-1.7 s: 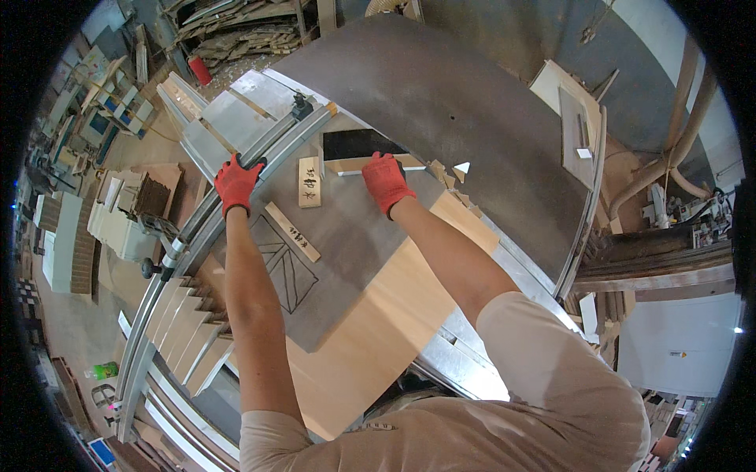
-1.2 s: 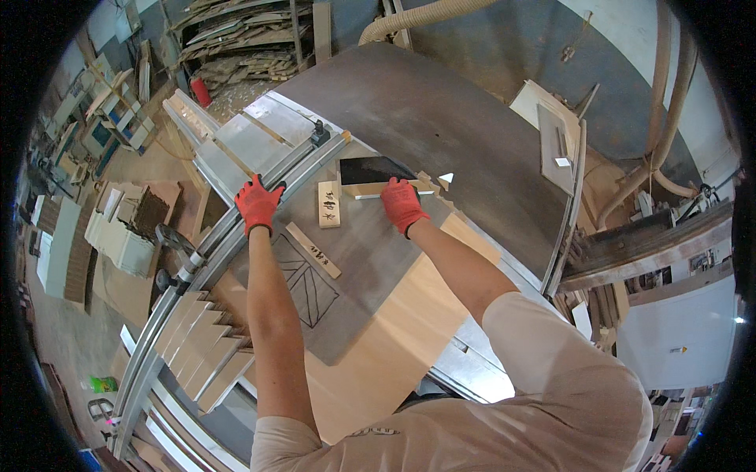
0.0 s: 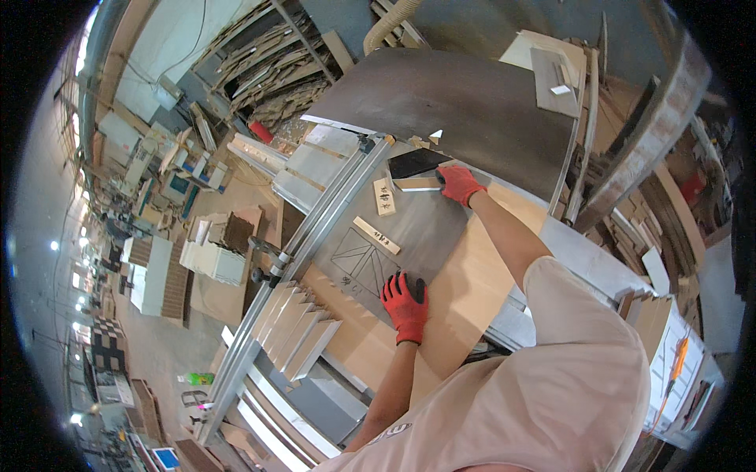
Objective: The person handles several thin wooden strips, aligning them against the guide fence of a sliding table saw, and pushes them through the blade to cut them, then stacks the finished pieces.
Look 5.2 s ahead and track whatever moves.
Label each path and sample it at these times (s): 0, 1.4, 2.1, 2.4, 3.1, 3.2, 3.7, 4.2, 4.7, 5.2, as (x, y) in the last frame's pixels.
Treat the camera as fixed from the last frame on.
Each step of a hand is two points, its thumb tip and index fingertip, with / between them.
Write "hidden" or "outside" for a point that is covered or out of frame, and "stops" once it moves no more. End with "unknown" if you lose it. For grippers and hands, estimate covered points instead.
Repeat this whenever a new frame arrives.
bundle of thin wooden strips: (425, 184) (611, 325) (617, 328) stops
orange air blow gun: (678, 360) (678, 360) (678, 360) (677, 354) (590, 359) (539, 344) (538, 220) (494, 186) (453, 176) (478, 199)
sliding saw table with fence and jig board: (408, 248) (420, 229) stops
right hand: (443, 191)/(438, 170) (605, 333)/(615, 329) (663, 332)/(665, 333) (672, 360)/(675, 362) (584, 374)/(576, 367) (538, 356)/(537, 349) (543, 204)/(526, 221) (496, 174)/(483, 192) (458, 173)/(443, 193) (620, 298)/(600, 302)

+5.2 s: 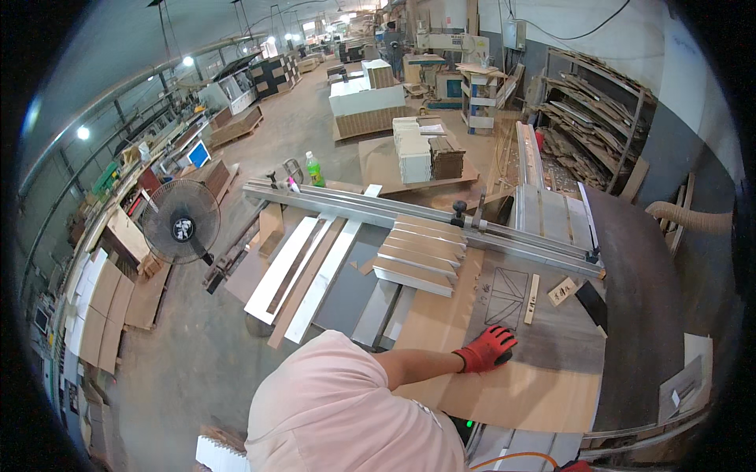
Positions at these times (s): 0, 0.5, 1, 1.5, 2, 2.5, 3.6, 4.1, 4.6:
orange air blow gun: (602, 368) (592, 399) (576, 434) (582, 460) hidden hidden outside hidden hidden
left hand: (504, 360)/(515, 341) (504, 358)/(515, 340) (506, 356)/(513, 336) (502, 352)/(511, 333) (502, 356)/(513, 336) (504, 356)/(514, 338) (492, 348)/(502, 332) (508, 338)/(515, 318) (484, 381)/(492, 356)
right hand: outside outside (569, 420)/(569, 405) (574, 457)/(563, 457) outside outside outside unknown

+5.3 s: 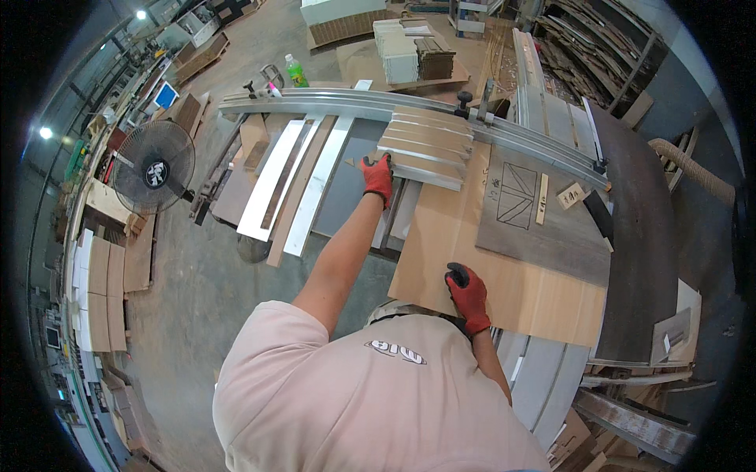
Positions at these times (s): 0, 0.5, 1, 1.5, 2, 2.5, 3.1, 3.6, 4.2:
bundle of thin wooden strips: (423, 176) (419, 173) (418, 174) (455, 211) (482, 235) (482, 241) stops
left hand: (384, 153)/(372, 153) (384, 169)/(380, 167) (385, 174)/(380, 165) (402, 218)/(398, 197) (437, 259)/(435, 248) (449, 271)/(440, 257) stops
right hand: (453, 275)/(453, 265) (468, 273)/(465, 264) (469, 269)/(465, 261) (479, 222)/(469, 212) (479, 237)/(485, 221) (478, 244)/(482, 222) stops

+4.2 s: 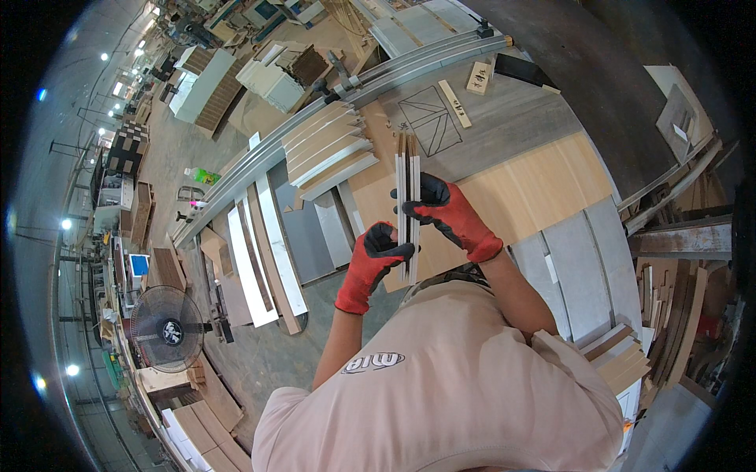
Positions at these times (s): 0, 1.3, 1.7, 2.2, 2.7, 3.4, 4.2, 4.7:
bundle of thin wooden strips: (408, 204) (433, 207) (437, 196) (438, 195) (423, 211) (422, 217) (429, 216) (432, 226)
left hand: (410, 249)/(397, 240) (331, 194)/(319, 175) (323, 185)/(316, 173) (322, 183)/(318, 171) (424, 200)/(413, 165) (422, 209)/(411, 172) (436, 211)/(413, 156) (438, 201)/(429, 163)
right hand: (412, 210)/(403, 184) (435, 191)/(435, 187) (436, 194)/(436, 176) (437, 193)/(437, 173) (423, 228)/(415, 202) (427, 236)/(416, 204) (436, 238)/(421, 205) (432, 239)/(426, 217)

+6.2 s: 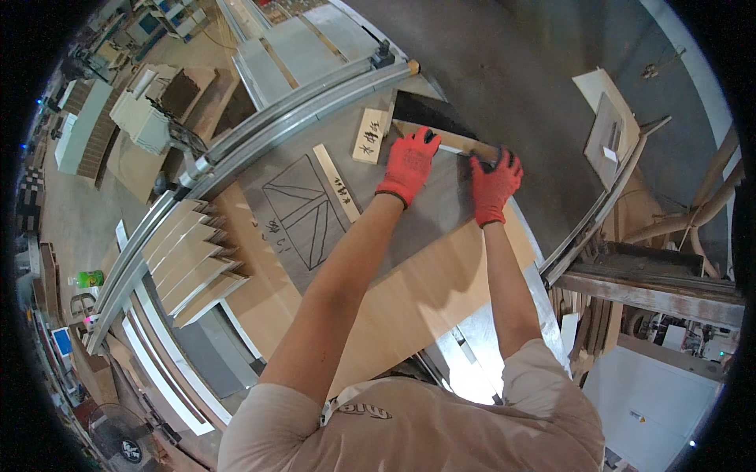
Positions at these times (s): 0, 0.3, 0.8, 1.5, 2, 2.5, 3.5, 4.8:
bundle of thin wooden strips: (444, 140) (444, 142) (443, 142) (441, 141) (442, 139) (441, 138) (441, 136) (431, 148)
left hand: (426, 158)/(435, 139) (430, 156)/(436, 139) (426, 156)/(430, 137) (317, 95)/(290, 76) (310, 106)/(280, 87) (307, 105)/(279, 86) (310, 101)/(281, 84) (334, 221)/(301, 198)
right hand: (478, 157)/(503, 145) (486, 157)/(500, 158) (450, 163)/(459, 143) (440, 150)/(439, 140) (435, 148)/(436, 141) (434, 146)/(435, 138) (438, 145)/(439, 137) (452, 175)/(467, 147)

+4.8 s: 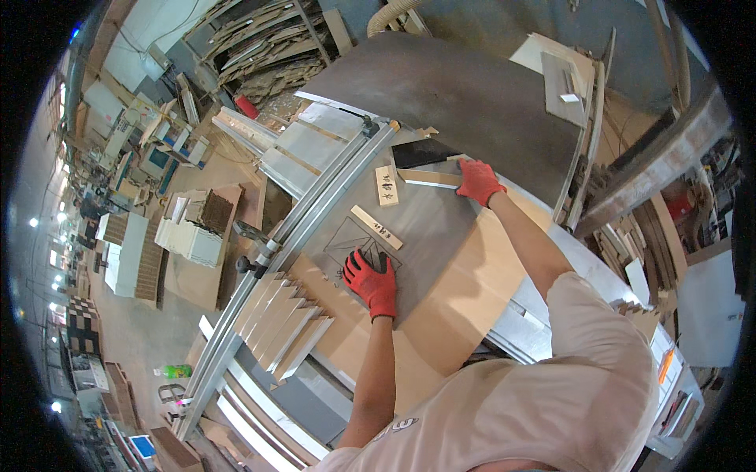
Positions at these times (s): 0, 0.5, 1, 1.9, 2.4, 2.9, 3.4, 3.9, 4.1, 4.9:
bundle of thin wooden strips: (435, 178) (462, 244) (605, 337) (607, 341) hidden hidden hidden hidden hidden hidden
bundle of thin wooden strips: (301, 347) (301, 347) (301, 347) (301, 347) (301, 347) (301, 347) (305, 342) (312, 348) (371, 355) (416, 380)
sliding saw table with fence and jig board: (413, 242) (423, 222) stops
left hand: (386, 258)/(355, 248) (378, 255)/(349, 247) (373, 253)/(345, 247) (374, 254)/(345, 248) (393, 280)/(365, 272) (288, 364)/(280, 371) (280, 356)/(274, 360) (301, 373)/(291, 368) (374, 383)/(354, 383) (400, 353)/(369, 329)
right hand: (459, 190)/(459, 164) (472, 263)/(475, 246) (594, 343)/(606, 342) (607, 331)/(601, 333) (624, 315)/(624, 307) (548, 270)/(538, 261) (471, 309)/(460, 302) (418, 334)/(405, 332) (383, 332)/(368, 336) (425, 386)/(402, 368)

